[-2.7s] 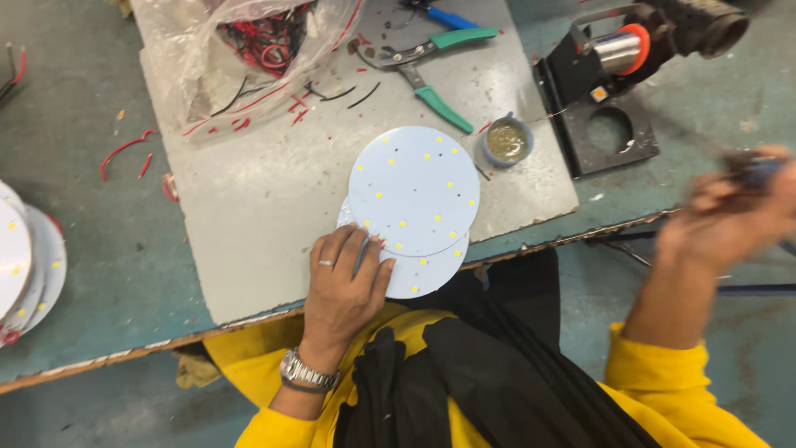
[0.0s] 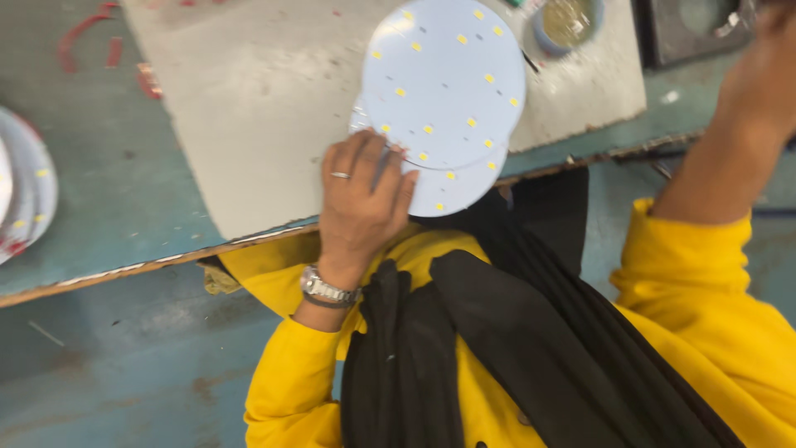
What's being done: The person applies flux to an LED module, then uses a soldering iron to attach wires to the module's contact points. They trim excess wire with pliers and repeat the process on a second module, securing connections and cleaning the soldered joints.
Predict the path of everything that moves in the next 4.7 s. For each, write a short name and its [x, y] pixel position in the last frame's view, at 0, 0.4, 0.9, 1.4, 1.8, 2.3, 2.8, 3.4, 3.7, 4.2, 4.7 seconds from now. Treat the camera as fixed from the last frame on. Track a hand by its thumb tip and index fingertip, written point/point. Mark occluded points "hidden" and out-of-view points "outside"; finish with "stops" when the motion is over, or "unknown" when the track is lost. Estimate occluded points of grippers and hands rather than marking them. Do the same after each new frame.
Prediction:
blue soldering iron: hidden [607, 90] [600, 84] [603, 87] [590, 96] [597, 98] [606, 94] [583, 104] [582, 106] [573, 104] [587, 86]
round LED board with red wires: [444, 85] [449, 79] [450, 77] [453, 72] [454, 72] [456, 71] stops
left hand: [412, 172]/[396, 149] [418, 170]/[401, 147] [418, 169]/[406, 147] [417, 170]/[411, 145] [419, 170]/[410, 144] [420, 169]/[410, 145] [410, 154]/[396, 134] [415, 145]/[395, 132] stops
right hand: outside [535, 89]/[545, 87] [527, 84]/[537, 86] [533, 87]/[541, 88] [514, 95]/[523, 93] [517, 98]/[527, 100] [530, 92]/[539, 95] [511, 105]/[520, 100] [510, 108]/[521, 104] [499, 109]/[513, 104] [509, 91]/[524, 92]

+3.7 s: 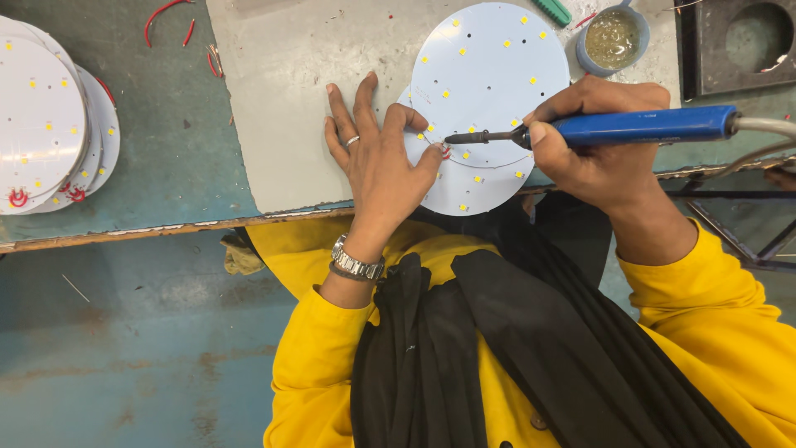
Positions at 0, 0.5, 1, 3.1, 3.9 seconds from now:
blue soldering iron: [603, 128] [594, 126] [610, 109] hidden hidden
round LED board with red wires: [490, 85] [489, 86] [488, 87] [496, 84] [32, 114]
left hand: [438, 149]/[418, 133] [439, 151]/[419, 135] [438, 150]/[419, 135] [441, 96]/[412, 43] outside
right hand: [532, 122]/[543, 120] [521, 122]/[535, 119] [533, 106]/[548, 109] outside [702, 100]/[691, 97]

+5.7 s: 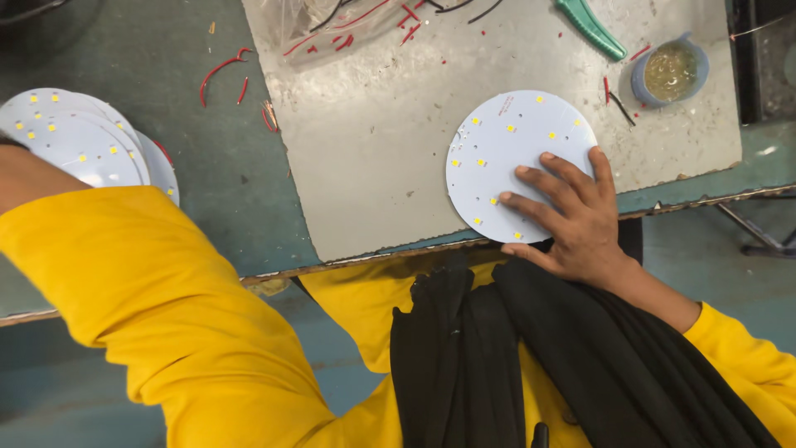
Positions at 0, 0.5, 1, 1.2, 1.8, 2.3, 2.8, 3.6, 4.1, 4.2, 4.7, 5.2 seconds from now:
round white LED board: [522, 167] [555, 164] [582, 187] [580, 185] [580, 166] [754, 153] [634, 194] [594, 176] [597, 179] [596, 178] [577, 168] [572, 164]
round white LED board: hidden hidden hidden hidden hidden [557, 179] [511, 168] [495, 175] stops
right hand: [502, 247]/[506, 198] [548, 237]/[535, 199] [581, 247]/[581, 224] [567, 257]/[573, 221] [531, 240]/[528, 134] outside/[720, 91] [604, 277]/[593, 190] [580, 258]/[547, 187] [575, 262]/[549, 197] [573, 248]/[559, 198] [639, 182]/[640, 178] [563, 193]/[561, 189]

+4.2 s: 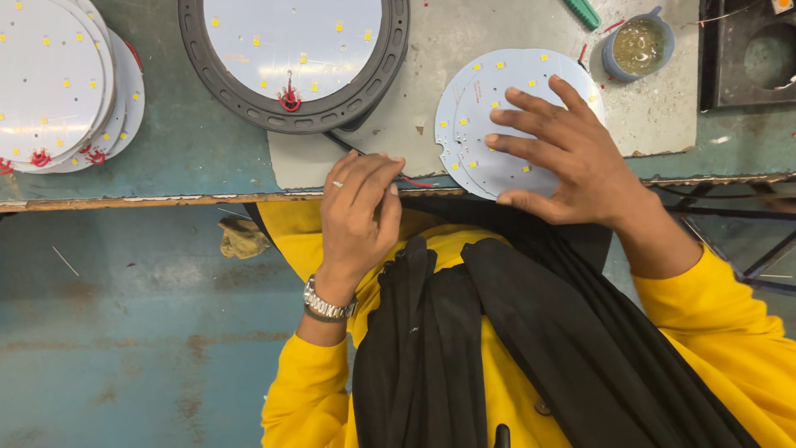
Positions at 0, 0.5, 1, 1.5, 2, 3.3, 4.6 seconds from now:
green-handled wire stripper: [581, 12] [581, 12] [581, 12] [581, 12] [581, 12] [581, 12] [390, 52]
left hand: [391, 187]/[398, 164] [408, 181]/[404, 162] [401, 161]/[396, 157] [416, 167]/[401, 168] [414, 168]/[419, 161] [303, 193]/[293, 177] [286, 98]/[289, 102]
right hand: [505, 198]/[494, 144] [578, 147]/[577, 140] [504, 146]/[500, 138] [560, 155]/[563, 155] [566, 162]/[571, 163] [586, 2]/outside [412, 84]/[392, 57]

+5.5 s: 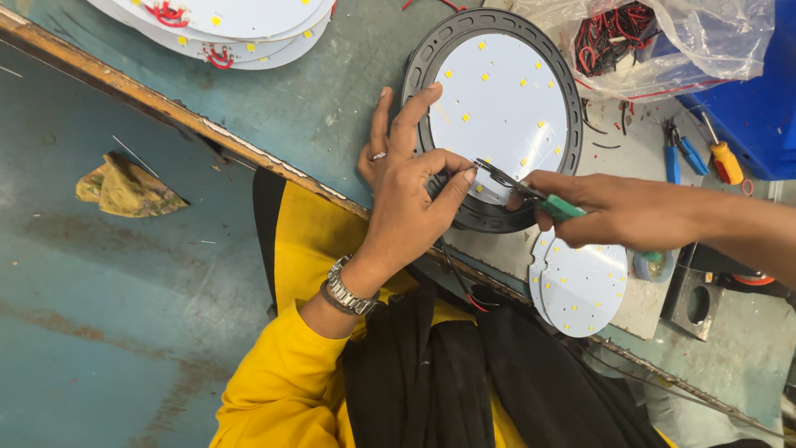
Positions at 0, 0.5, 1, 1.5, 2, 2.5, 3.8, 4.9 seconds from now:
black round lamp housing with LED board: [494, 118] [468, 138] [479, 138] [492, 131] [493, 125] [491, 120] [490, 125] [480, 125]
green-handled wire stripper: [545, 202] [593, 167] [594, 137] stops
blue-handled cutters: [679, 149] [678, 158] [677, 164] [660, 185] [520, 203] [517, 194] [504, 266] [498, 247]
left hand: [470, 179]/[465, 179] [441, 196]/[434, 194] [443, 194]/[444, 185] [462, 186]/[456, 181] [465, 180]/[459, 178] [466, 179]/[459, 180] [465, 204]/[463, 195] [457, 197]/[454, 191]
right hand: [565, 239]/[527, 194] [587, 192]/[599, 141] [648, 177]/[678, 147] [663, 200]/[636, 164] [510, 219]/[492, 194] [513, 213]/[498, 189] [510, 250]/[481, 245] [491, 230]/[458, 230]

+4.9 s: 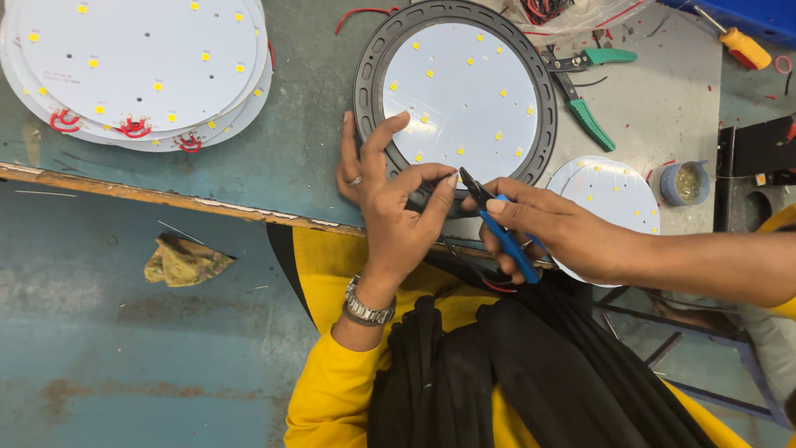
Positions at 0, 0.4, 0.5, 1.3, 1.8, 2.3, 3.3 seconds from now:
blue-handled cutters: [500, 221] [496, 221] [496, 221] [492, 146] [474, 130] [524, 167] [512, 158]
left hand: [454, 183]/[450, 178] [451, 183]/[447, 178] [451, 182]/[447, 177] [453, 174]/[448, 172] [456, 173]/[448, 173] [452, 163]/[445, 166] [454, 160]/[449, 158]
right hand: [496, 205]/[467, 213] [492, 201]/[462, 210] [492, 201]/[464, 211] [470, 173]/[464, 136] [472, 159]/[450, 135] [520, 193]/[485, 186] [502, 187]/[483, 178]

